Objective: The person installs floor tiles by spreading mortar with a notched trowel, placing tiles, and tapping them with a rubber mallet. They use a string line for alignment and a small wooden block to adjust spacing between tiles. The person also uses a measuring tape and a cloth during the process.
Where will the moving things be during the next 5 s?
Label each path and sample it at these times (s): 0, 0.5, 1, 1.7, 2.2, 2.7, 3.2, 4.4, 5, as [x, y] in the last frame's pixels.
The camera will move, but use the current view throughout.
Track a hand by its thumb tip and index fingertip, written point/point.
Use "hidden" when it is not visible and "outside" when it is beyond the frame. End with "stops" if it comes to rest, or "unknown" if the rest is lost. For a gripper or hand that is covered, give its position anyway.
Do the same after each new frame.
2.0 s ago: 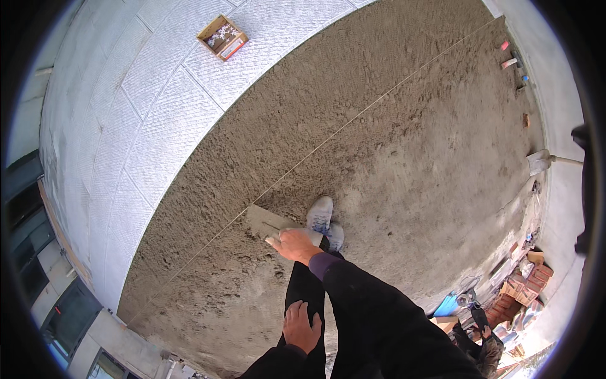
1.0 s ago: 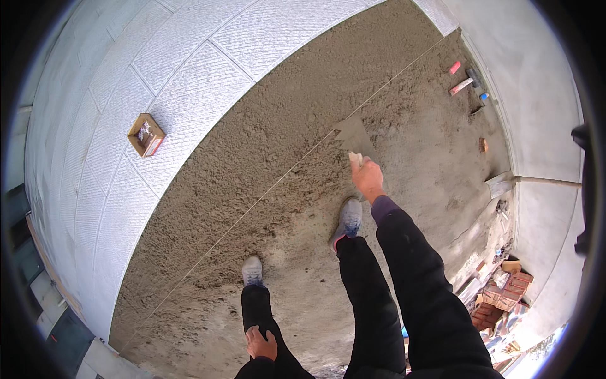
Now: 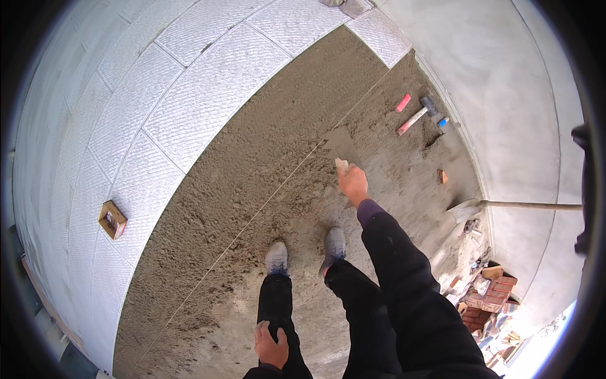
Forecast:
large notched trowel with pale handle: [341, 153] [313, 181] [381, 94] [352, 126] [413, 149] [438, 181] [430, 173] stops
grey cloth: [341, 4] [341, 4] [341, 4] [341, 4] [341, 4] [341, 4] [341, 4] outside [290, 15]
left hand: [281, 331]/[267, 323] [311, 312]/[293, 311] [380, 266]/[362, 262] [374, 266]/[357, 260] [365, 248]/[349, 243] [377, 210]/[361, 207] [428, 171]/[418, 164] outside [376, 55]/[359, 33]
right hand: [335, 161]/[346, 172] [318, 187]/[327, 198] [386, 90]/[387, 110] [351, 136]/[357, 156] [412, 160]/[416, 169] [437, 180]/[436, 193] [431, 195]/[432, 203] [446, 116]/[442, 121] [461, 112]/[457, 113]

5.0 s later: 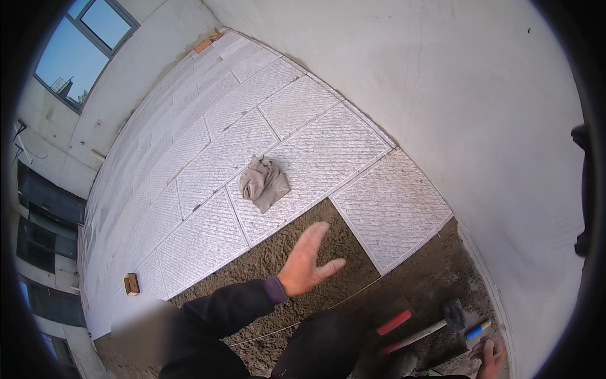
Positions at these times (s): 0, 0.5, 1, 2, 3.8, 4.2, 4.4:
left hand: [341, 265]/[324, 224] [381, 338]/[393, 330] [412, 371]/[412, 371] outside unknown
right hand: [482, 347]/[481, 340] outside unknown

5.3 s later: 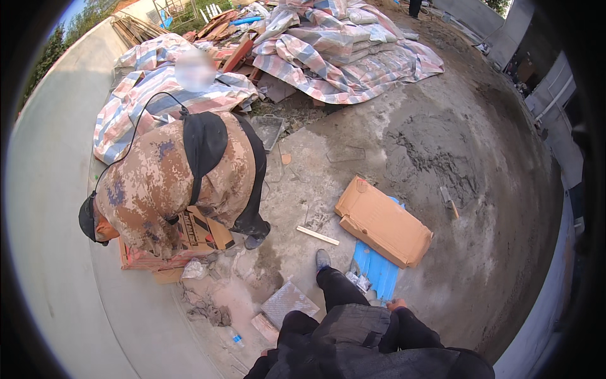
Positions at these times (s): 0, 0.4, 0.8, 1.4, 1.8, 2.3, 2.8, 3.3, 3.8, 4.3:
long pink packing strap: [346, 154] [346, 154] [346, 154] [346, 154] [336, 159] [298, 112] [306, 112] [339, 218] [324, 309] outside
left hand: [271, 339]/[272, 339] [276, 247]/[274, 246] [318, 156]/[316, 157] [307, 181]/[302, 181] [309, 178]/[304, 178] [304, 117]/[310, 120] [310, 113]/[316, 117] [344, 181]/[338, 181] [346, 300]/[337, 296] [361, 368]/[354, 363]
right hand: [385, 303]/[390, 304] [376, 224]/[376, 226] [378, 195]/[380, 197] [344, 169]/[345, 167] [338, 167]/[338, 166] [313, 122]/[310, 120] [284, 97]/[288, 104] [304, 167]/[322, 169] [285, 326]/[299, 320] outside

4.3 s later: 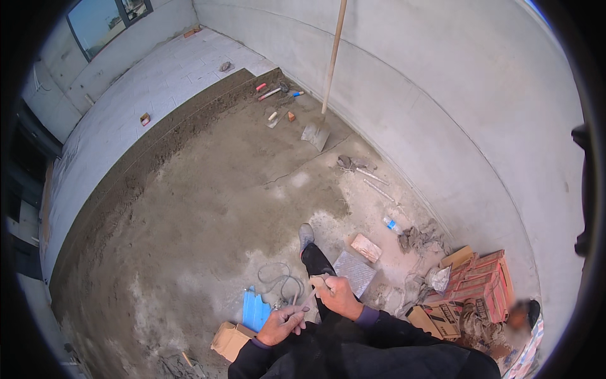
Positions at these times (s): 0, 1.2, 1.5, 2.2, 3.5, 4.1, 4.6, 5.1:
large notched trowel with pale handle: [274, 119] [274, 119] [274, 119] [274, 119] [285, 127] [286, 156] [293, 151] [292, 152]
long pink packing strap: [308, 299] [209, 133] [221, 116] [237, 110] [272, 137] [279, 175] stops
left hand: [300, 315]/[306, 311] [208, 131]/[214, 132] [213, 100]/[218, 103] [236, 88]/[238, 91] [266, 123]/[266, 126] [276, 159]/[275, 163] stops
right hand: [314, 282]/[316, 286] [210, 96]/[209, 109] [241, 85]/[232, 91] [274, 115]/[275, 122] [281, 129]/[276, 131] [285, 155]/[278, 154] [291, 149]/[285, 149] [290, 151]/[283, 152]

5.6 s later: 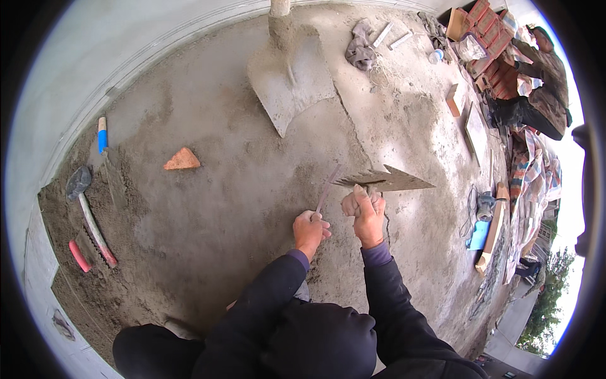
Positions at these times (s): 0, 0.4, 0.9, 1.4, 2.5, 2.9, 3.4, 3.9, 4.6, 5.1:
large notched trowel with pale handle: [382, 182] [369, 188] [394, 194] [395, 193] [367, 221] [367, 221] hidden hidden hidden hidden
long pink packing strap: [319, 204] [320, 212] [318, 208] [315, 211] [341, 25] hidden hidden hidden hidden hidden
short piece of pink strap: hidden hidden hidden [409, 166] [404, 166] [200, 249] [87, 253] [59, 258] [61, 325] [65, 301]
string line: [78, 297] [78, 297] [78, 297] [78, 297] [78, 297] [78, 297] [78, 297] [78, 297] [78, 297] [84, 315]
left hand: [318, 214]/[323, 219] [321, 222]/[323, 227] [318, 220]/[322, 224] [313, 223]/[316, 228] [177, 261]/[173, 241] [212, 256]/[211, 240] [88, 263]/[95, 259] [63, 259]/[64, 258] [67, 328]/[67, 327] [70, 305]/[70, 303]
right hand: [356, 189]/[358, 209] [353, 194]/[354, 214] [368, 195]/[366, 217] [373, 198]/[370, 221] [406, 165]/[408, 168] [261, 212]/[255, 195] [102, 235]/[108, 220] [103, 144]/[118, 137] [44, 217]/[48, 214] [54, 223]/[60, 220]

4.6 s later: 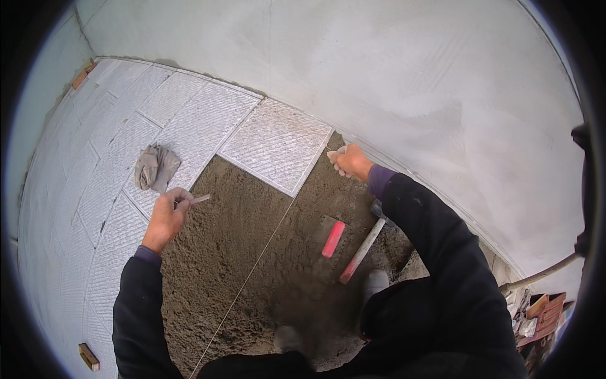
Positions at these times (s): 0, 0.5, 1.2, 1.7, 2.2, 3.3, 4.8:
short piece of pink strap: [199, 200] [244, 208] [290, 175] [304, 172] [315, 160] stops
orange brick fragment: [438, 293] [438, 293] [438, 293] [438, 293] [438, 293] [413, 234] [304, 150]
string line: [256, 265] [259, 258] [282, 220] [286, 211] [297, 206] stops
left hand: [186, 202]/[189, 204] [232, 212]/[233, 210] [280, 177]/[279, 174] [293, 171]/[291, 162] [280, 194]/[281, 187] [363, 241]/[358, 222] [302, 168]/[290, 149]
right hand: [327, 154]/[335, 164] [309, 160]/[317, 172] [313, 164]/[317, 172] [311, 165]/[315, 175] [419, 216]/[423, 220] [413, 244]/[409, 240] [350, 222]/[344, 223]

